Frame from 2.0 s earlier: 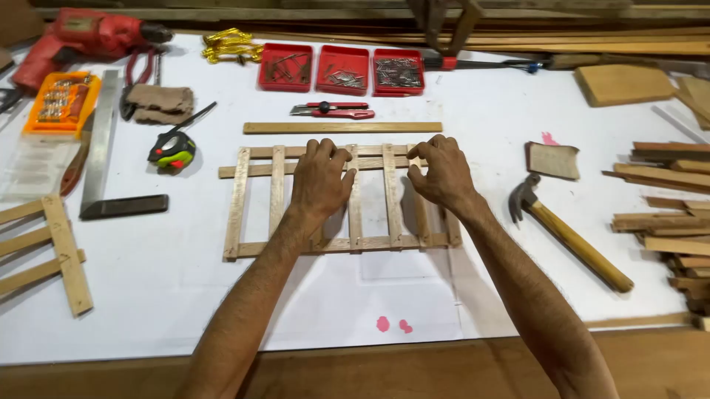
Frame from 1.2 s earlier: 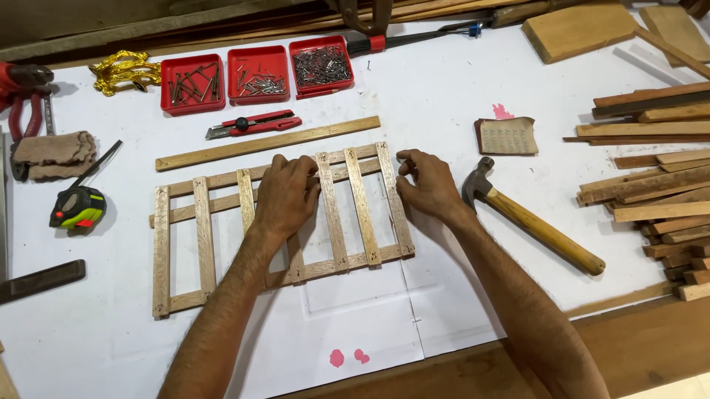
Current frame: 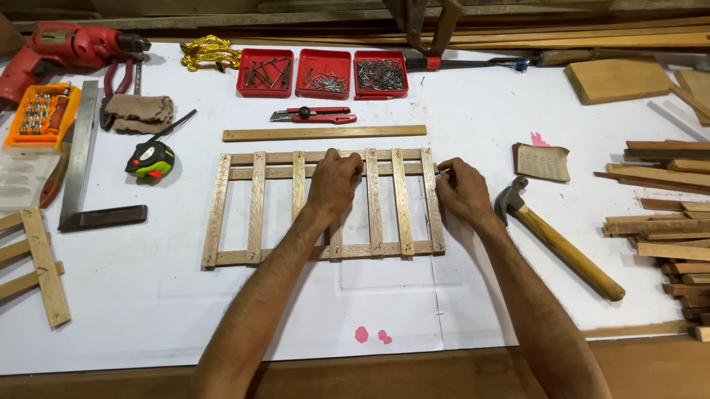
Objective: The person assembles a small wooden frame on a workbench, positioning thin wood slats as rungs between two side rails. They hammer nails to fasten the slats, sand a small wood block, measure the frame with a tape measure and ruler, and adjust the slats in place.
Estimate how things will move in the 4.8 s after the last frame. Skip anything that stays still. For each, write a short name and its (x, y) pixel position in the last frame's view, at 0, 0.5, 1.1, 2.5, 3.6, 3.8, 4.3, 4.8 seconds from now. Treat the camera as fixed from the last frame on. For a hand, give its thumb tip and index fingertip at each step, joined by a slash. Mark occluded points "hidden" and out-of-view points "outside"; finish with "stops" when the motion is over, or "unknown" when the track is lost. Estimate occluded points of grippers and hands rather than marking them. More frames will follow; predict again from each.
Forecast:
claw hammer with wooden handle: (558, 242) (558, 242) (558, 242) (558, 242) (558, 242) (558, 242) (553, 220) (548, 222)
thin golden-brown wooden slat: (325, 133) (325, 133) (314, 131) (328, 165) (328, 165) (333, 161) stops
left hand: (361, 176)/(359, 171) (324, 144)/(319, 136) (275, 148)/(282, 123) (279, 171)/(281, 160) (285, 178)/(283, 157) (323, 154)/(321, 133) (500, 190)/(508, 164) (521, 193)/(516, 185)
right hand: (441, 178)/(442, 172) (401, 149)/(406, 136) (376, 130)/(374, 123) (375, 171)/(373, 162) (385, 173)/(377, 159) (425, 170)/(420, 154) (535, 200)/(544, 183) (533, 205)/(540, 196)

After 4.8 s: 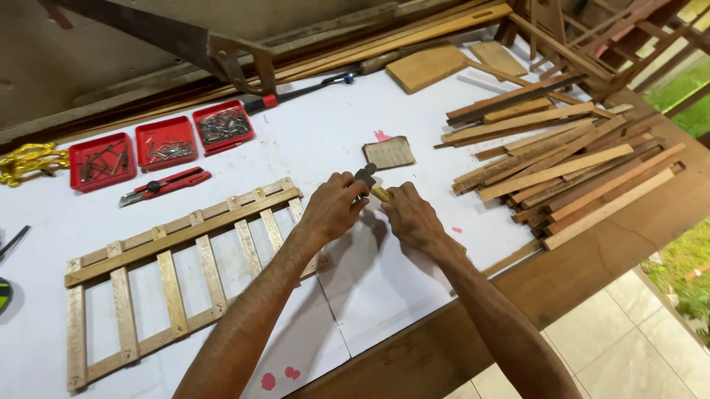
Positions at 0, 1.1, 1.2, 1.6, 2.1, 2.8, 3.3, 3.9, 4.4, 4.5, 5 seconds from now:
claw hammer with wooden handle: (408, 213) (167, 245) (168, 237) (197, 229) (205, 230) (132, 271) (110, 271) (143, 273) (130, 271) (128, 268) (153, 263)
thin golden-brown wooden slat: (190, 233) (190, 233) (190, 233) (176, 236) (177, 235) (170, 232) stops
left hand: (368, 201)/(362, 195) (17, 316)/outside (26, 321)/(2, 305) (53, 296)/(44, 283) (59, 291)/(53, 284) (67, 290)/(59, 286) (68, 289)/(61, 285) (67, 289)/(59, 284) (67, 289)/(60, 285) (68, 288)/(63, 284) (59, 285)/(54, 277)
right hand: (384, 206)/(389, 195) (105, 255)/(126, 235) (113, 248)/(127, 224) (150, 249)/(169, 222) (151, 248)/(172, 223) (90, 277)/(77, 251) (59, 277)/(51, 253) (89, 279)/(88, 264) (71, 274)/(70, 254) (70, 272)/(74, 250) (88, 260)/(99, 235)

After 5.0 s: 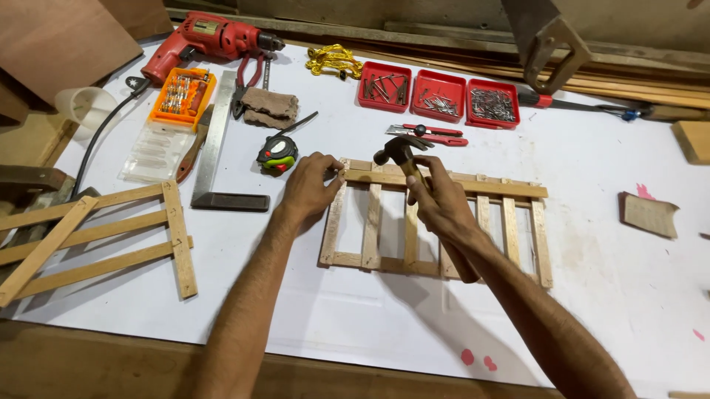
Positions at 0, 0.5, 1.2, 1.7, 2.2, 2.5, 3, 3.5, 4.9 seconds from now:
claw hammer with wooden handle: (433, 206) (581, 242) (628, 296) (630, 308) stops
thin golden-brown wooden slat: (445, 184) (455, 194) (443, 191) (432, 191) stops
left hand: (342, 178)/(340, 170) (463, 186)/(467, 167) (506, 208)/(504, 194) (501, 204)/(498, 194) (500, 204)/(498, 194) (500, 206)/(496, 194) (499, 207)/(496, 196) (497, 209)/(494, 197) (464, 114)/(471, 107)
right hand: (410, 179)/(413, 161) (575, 214)/(566, 208) (616, 276)/(634, 260) (539, 209)/(537, 196) (538, 210)/(538, 199) (538, 211)/(537, 200) (540, 213)/(538, 202) (537, 213)/(534, 205) (493, 119)/(490, 115)

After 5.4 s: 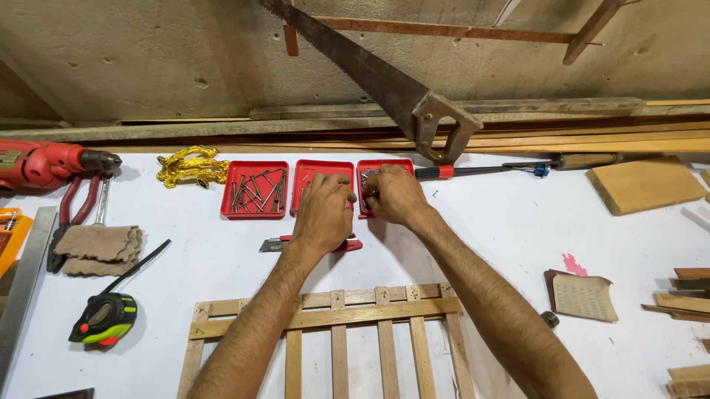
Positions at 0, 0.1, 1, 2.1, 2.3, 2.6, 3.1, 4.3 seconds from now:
claw hammer with wooden handle: (551, 324) (551, 324) (551, 324) (548, 355) (544, 341) (507, 316) (480, 305) (475, 306)
small metal nail: hidden hidden (482, 276) (472, 308) (451, 303) (440, 301) (435, 302) (450, 307)
left hand: (343, 209)/(350, 201) (343, 208)/(349, 202) (477, 284)/(477, 274) (473, 315)/(469, 303) (447, 305)/(449, 299) (440, 302)/(437, 296) (435, 303)/(434, 296) (448, 303)/(444, 298)
right hand: (372, 200)/(370, 195) (373, 194)/(376, 192) (498, 267)/(491, 260) (559, 380)/(563, 363) (562, 352)/(561, 351) (490, 332)/(522, 307) (451, 314)/(482, 287) (454, 312)/(479, 292)

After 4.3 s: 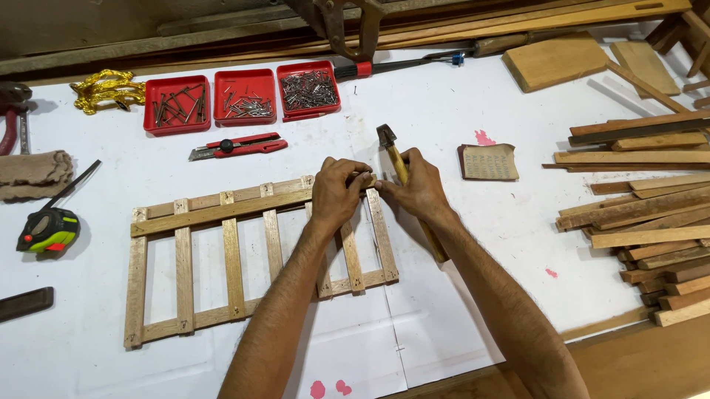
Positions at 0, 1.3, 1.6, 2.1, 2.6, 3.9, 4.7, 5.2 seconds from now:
claw hammer with wooden handle: (412, 194) (447, 206) (445, 206) (435, 209) (427, 212) (431, 200) (417, 208) (419, 209)
left hand: (369, 175)/(367, 172) (370, 177)/(366, 174) (370, 176)/(366, 174) (369, 178)/(364, 174) (371, 179)/(365, 176) (364, 187)/(359, 168) stops
right hand: (376, 183)/(398, 165) (419, 188)/(427, 190) (416, 189)/(424, 189) (406, 192)/(407, 183) (404, 199)/(403, 189) (406, 187)/(406, 164) (397, 198)/(397, 187) (395, 198)/(394, 183)

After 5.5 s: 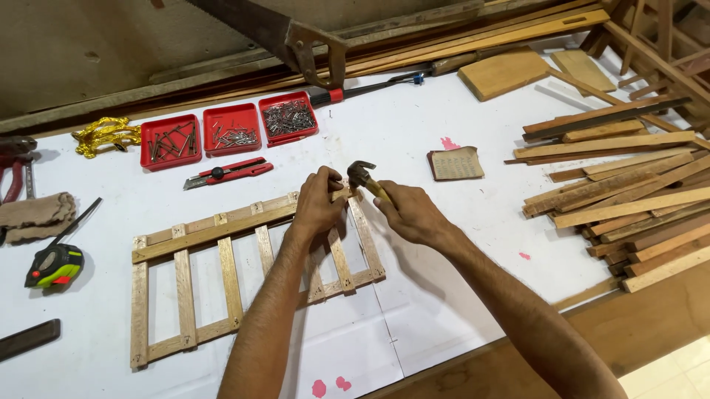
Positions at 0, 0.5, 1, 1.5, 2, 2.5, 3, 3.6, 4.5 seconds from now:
claw hammer with wooden handle: (396, 208) (477, 228) (503, 237) stops
light tan wooden slat: (641, 206) (641, 206) (641, 206) (641, 206) (641, 206) (663, 179) (683, 153) (573, 120) (288, 145)
left hand: (344, 199)/(339, 179) (425, 198)/(430, 182) (520, 205)/(533, 197) (596, 219)/(599, 203) (601, 218)/(592, 200) (610, 212)/(595, 196) (603, 197)/(591, 182) (499, 179)/(514, 153) (206, 242)/(206, 217)
right hand: (377, 199)/(377, 194) (456, 213)/(467, 199) (550, 217)/(555, 211) (605, 227)/(616, 220) (613, 224)/(631, 209) (623, 217)/(655, 199) (678, 174)/(646, 157) (585, 131)/(542, 122) (271, 168)/(264, 163)

